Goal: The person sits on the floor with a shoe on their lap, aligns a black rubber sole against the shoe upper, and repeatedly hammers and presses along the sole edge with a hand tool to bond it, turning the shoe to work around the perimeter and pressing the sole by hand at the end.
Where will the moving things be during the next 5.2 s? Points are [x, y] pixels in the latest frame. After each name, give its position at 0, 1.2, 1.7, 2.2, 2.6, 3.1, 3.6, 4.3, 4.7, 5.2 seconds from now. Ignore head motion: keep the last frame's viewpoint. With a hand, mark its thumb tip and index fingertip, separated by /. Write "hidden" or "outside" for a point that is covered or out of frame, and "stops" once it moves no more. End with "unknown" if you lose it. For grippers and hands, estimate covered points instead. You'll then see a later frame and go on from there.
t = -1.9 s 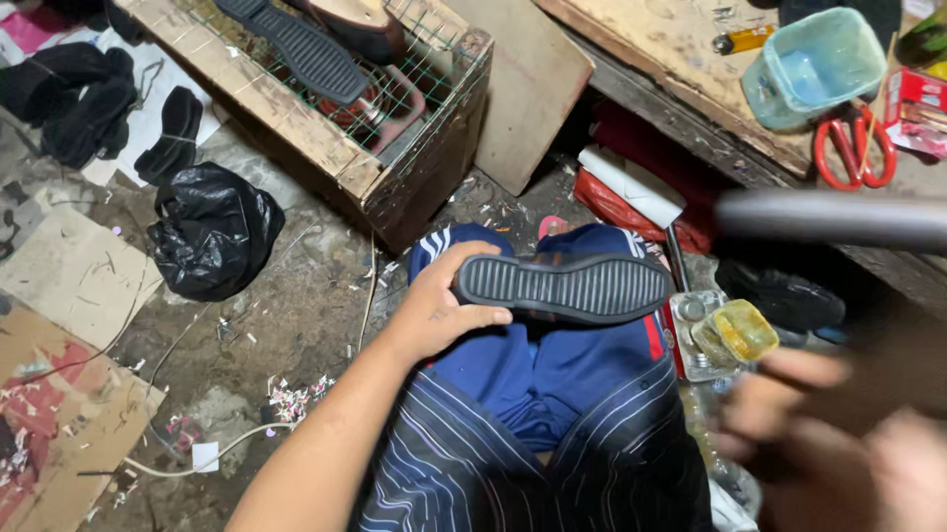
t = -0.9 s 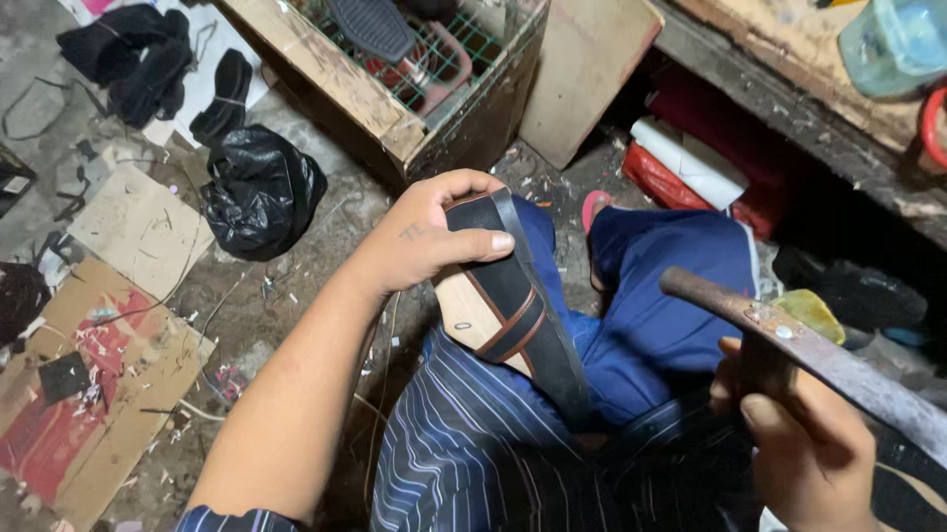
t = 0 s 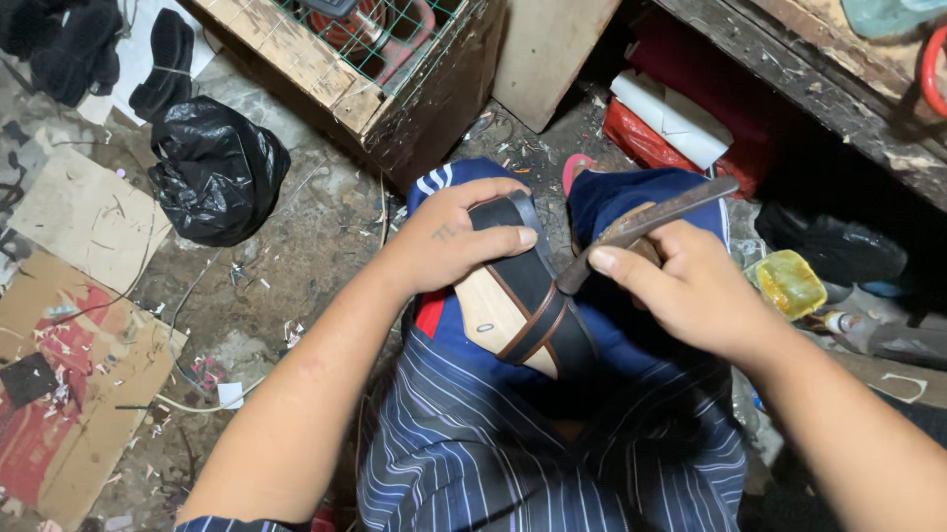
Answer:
black shoe with brown-trimmed strap: [530, 303] [514, 311] [516, 311] [520, 311] [515, 310] [521, 311] [530, 294] [532, 293] [508, 290] [537, 262]
cobbler's hammer with wooden handle: [644, 229] [691, 321] [647, 376] [633, 377] [645, 403] [716, 357] [612, 311] [563, 248] [706, 302] [749, 373]
left hand: [526, 241]/[531, 202] [503, 231]/[493, 223] [503, 228]/[494, 229] [508, 230]/[500, 229] [504, 233]/[497, 226] [507, 222]/[509, 216] [502, 186]/[518, 191] [503, 183]/[519, 202] [519, 297]/[501, 216] [558, 315]/[567, 199]
right hand: [609, 265]/[614, 261] [657, 351]/[676, 310] [613, 380]/[610, 330] [596, 362]/[585, 314] [615, 391]/[596, 344] [671, 378]/[680, 356] [580, 310]/[588, 304] [527, 235]/[543, 233] [647, 297]/[668, 290] [640, 345]/[692, 331]

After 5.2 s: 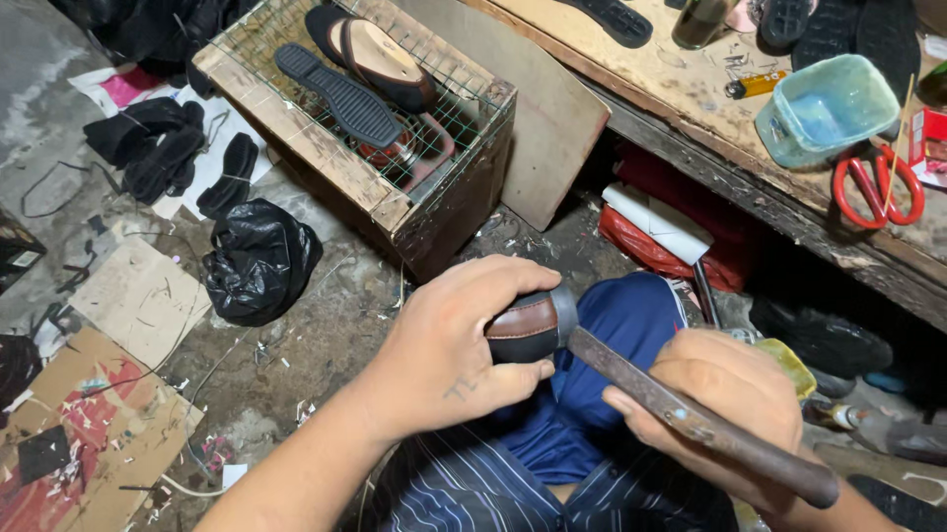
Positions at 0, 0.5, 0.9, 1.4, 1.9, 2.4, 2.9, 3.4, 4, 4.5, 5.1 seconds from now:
black shoe with brown-trimmed strap: [524, 328] [532, 347] [521, 380] [515, 391] [519, 396] [547, 339] [543, 335] [540, 336] [588, 298] [571, 296] [579, 285]
cobbler's hammer with wooden handle: [698, 423] [730, 414] [726, 411] [707, 434] [665, 449] [703, 468] [679, 475] [679, 488] [671, 447] [670, 432] [641, 433]
left hand: [542, 372]/[545, 281] [566, 384]/[552, 307] [560, 424]/[556, 349] [554, 434]/[546, 356] [479, 340]/[524, 360] [538, 306]/[544, 308] [536, 307]/[540, 303] [531, 302]/[539, 307] [585, 318]/[571, 288] [567, 351]/[566, 294] [568, 339]/[571, 301]
right hand: [611, 402]/[650, 387] [624, 411]/[670, 408] [631, 434]/[692, 417] [618, 444]/[670, 429] [605, 476]/[611, 445] [648, 459]/[677, 461] [627, 440]/[669, 445] [634, 461]/[674, 475] [626, 441]/[647, 443] [623, 429]/[658, 443] [599, 415]/[627, 421]

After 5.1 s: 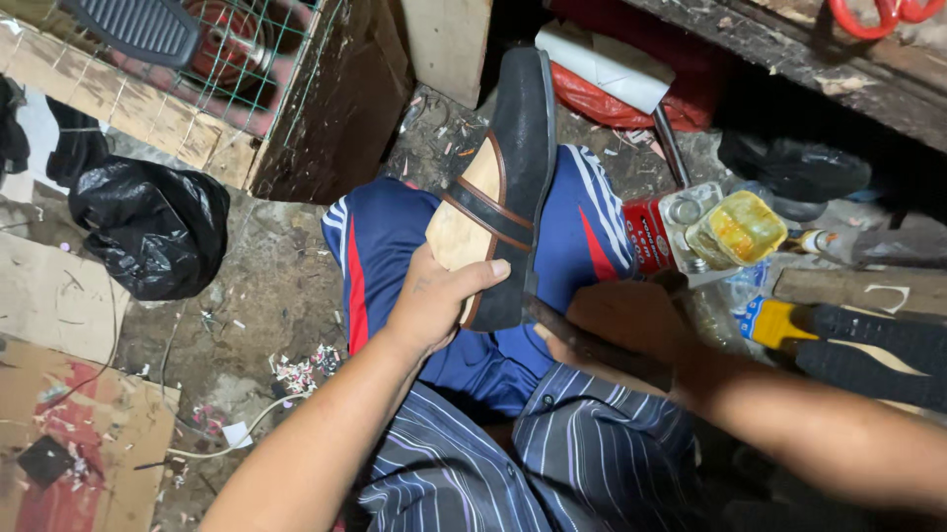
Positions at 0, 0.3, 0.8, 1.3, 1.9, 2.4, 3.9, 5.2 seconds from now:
black shoe with brown-trimmed strap: [503, 199] [500, 202] [511, 195] [493, 202] [503, 183] [496, 189] [335, 315] [399, 320]
cobbler's hammer with wooden handle: [598, 349] [614, 332] [592, 350] [602, 335] [572, 343] [577, 371] [572, 312] [520, 341]
left hand: [500, 271]/[499, 219] [496, 273]/[499, 219] [504, 271]/[503, 224] [492, 270]/[496, 222] [503, 256]/[498, 206] [491, 253]/[495, 207] [210, 356]/[246, 222] [321, 211]/[329, 197]
right hand: [552, 341]/[583, 337] [551, 336]/[595, 326] [554, 343]/[572, 341] [552, 336]/[590, 337] [540, 333]/[571, 339] [540, 347]/[566, 345] [512, 379]/[512, 316] [467, 346]/[491, 348]

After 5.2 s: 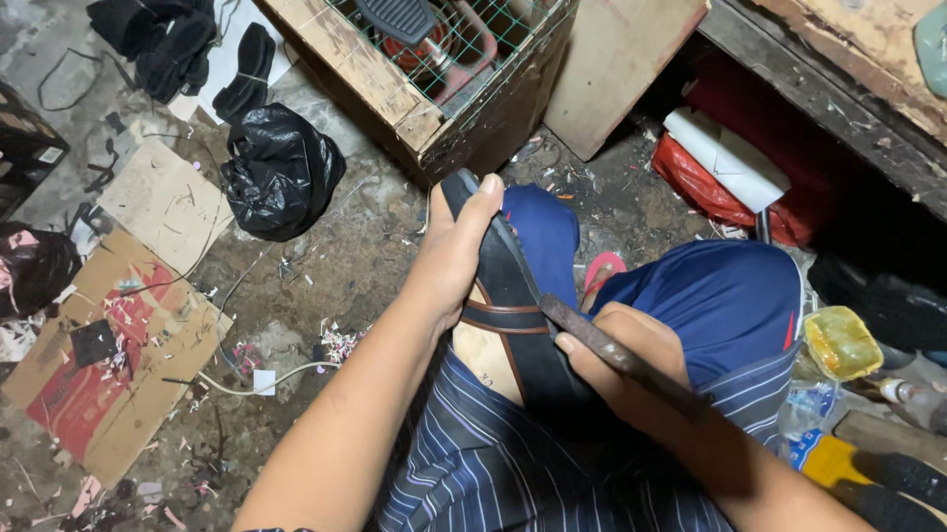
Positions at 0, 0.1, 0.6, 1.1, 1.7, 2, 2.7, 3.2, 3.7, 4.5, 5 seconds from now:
cobbler's hammer with wooden handle: [621, 358] [608, 353] [587, 334] [574, 302] [624, 302] [601, 346] [582, 332] [584, 262] [569, 207] [601, 261] [600, 221]
left hand: [492, 183]/[486, 179] [496, 183]/[484, 171] [494, 176]/[475, 164] [491, 170]/[482, 171] [489, 176]/[484, 179] [496, 177]/[484, 170] [503, 168]/[481, 161] [510, 173]/[494, 173] [494, 164]/[494, 172] [498, 156]/[499, 169] [504, 162]/[495, 167]
right hand: [568, 346]/[590, 355] [556, 335]/[578, 338] [540, 311]/[569, 320] [528, 288]/[547, 289] [564, 301]/[579, 306] [548, 327]/[567, 328] [540, 312]/[568, 316] [537, 247]/[562, 254] [534, 204]/[564, 196] [543, 259]/[566, 254] [551, 205]/[570, 216]

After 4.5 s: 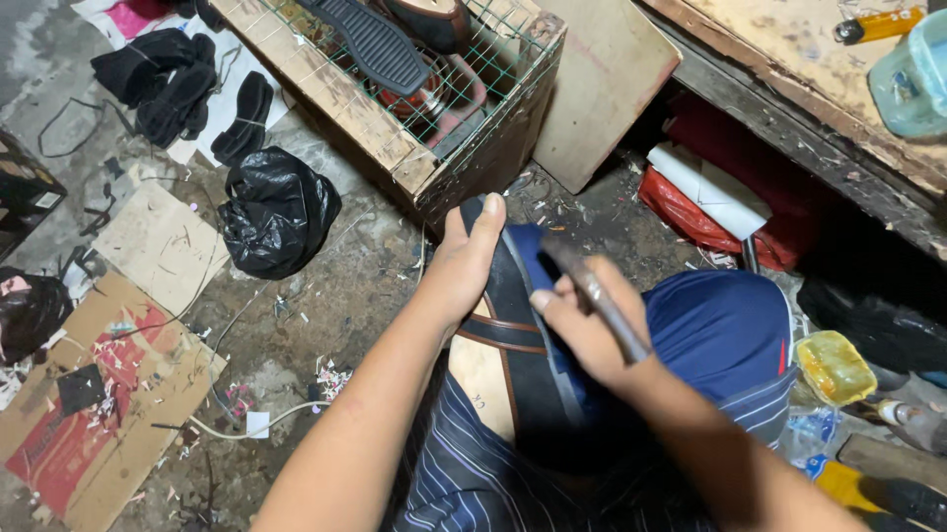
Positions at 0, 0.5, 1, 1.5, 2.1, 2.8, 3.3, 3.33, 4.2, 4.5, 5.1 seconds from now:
black shoe with brown-trimmed strap: [513, 325] [513, 330] [506, 330] [528, 365] [530, 354] [520, 355] [511, 353] [509, 353] [522, 353] [526, 349] [518, 350]
cobbler's hammer with wooden handle: [595, 296] [592, 257] [579, 315] [641, 321] [599, 320] [627, 281] [639, 389] [641, 384] [623, 364] [587, 320] [602, 285]
left hand: [492, 198]/[493, 208] [498, 203]/[489, 207] [486, 210]/[489, 212] [541, 255]/[525, 235] [536, 245]/[535, 238] [498, 220]/[520, 240] [472, 219]/[497, 239] [471, 220]/[496, 238] [499, 225]/[525, 245] [509, 222]/[528, 245] [484, 207]/[519, 240]
right hand: [539, 295]/[561, 289] [544, 243]/[562, 252] [531, 315]/[543, 308] [595, 310]/[592, 310] [566, 305]/[580, 305] [574, 260]/[584, 279] [583, 388]/[596, 390] [584, 387]/[598, 392] [565, 349]/[582, 353] [547, 315]/[571, 326] [599, 295]/[607, 259]

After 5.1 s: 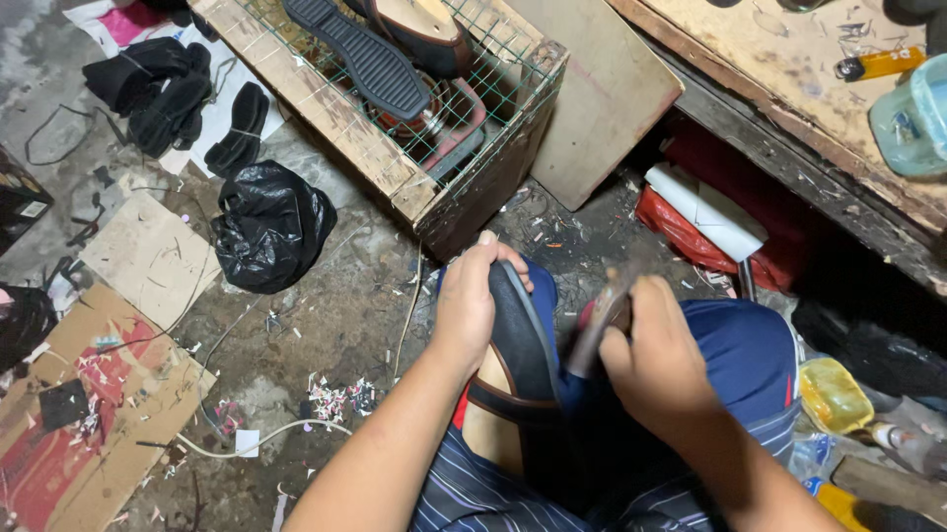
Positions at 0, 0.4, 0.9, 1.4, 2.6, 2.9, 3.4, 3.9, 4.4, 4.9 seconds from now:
black shoe with brown-trimmed strap: [518, 381] [527, 394] [528, 369] [538, 377] [569, 419] [526, 382] [551, 379] [568, 384] [585, 416] [577, 387]
cobbler's hammer with wooden handle: [604, 318] [675, 371] [636, 300] [602, 208] [782, 438] [780, 379] [747, 519] [699, 497] [749, 462] [760, 455]
left hand: [485, 235]/[520, 268] [515, 238]/[534, 279] [515, 230]/[534, 270] [522, 230]/[551, 257] [612, 458]/[599, 382] [583, 400]/[538, 332] [614, 405]/[577, 323] [631, 413]/[604, 358] [661, 465]/[612, 376] [583, 437]/[566, 355]
right hand: [601, 328]/[609, 291] [625, 394]/[642, 378] [569, 316]/[589, 311] [545, 256]/[557, 261] [651, 426]/[694, 416] [730, 434]/[756, 345] [668, 500]/[731, 443] [639, 468]/[668, 411] [616, 480]/[728, 343] [684, 454]/[714, 382]

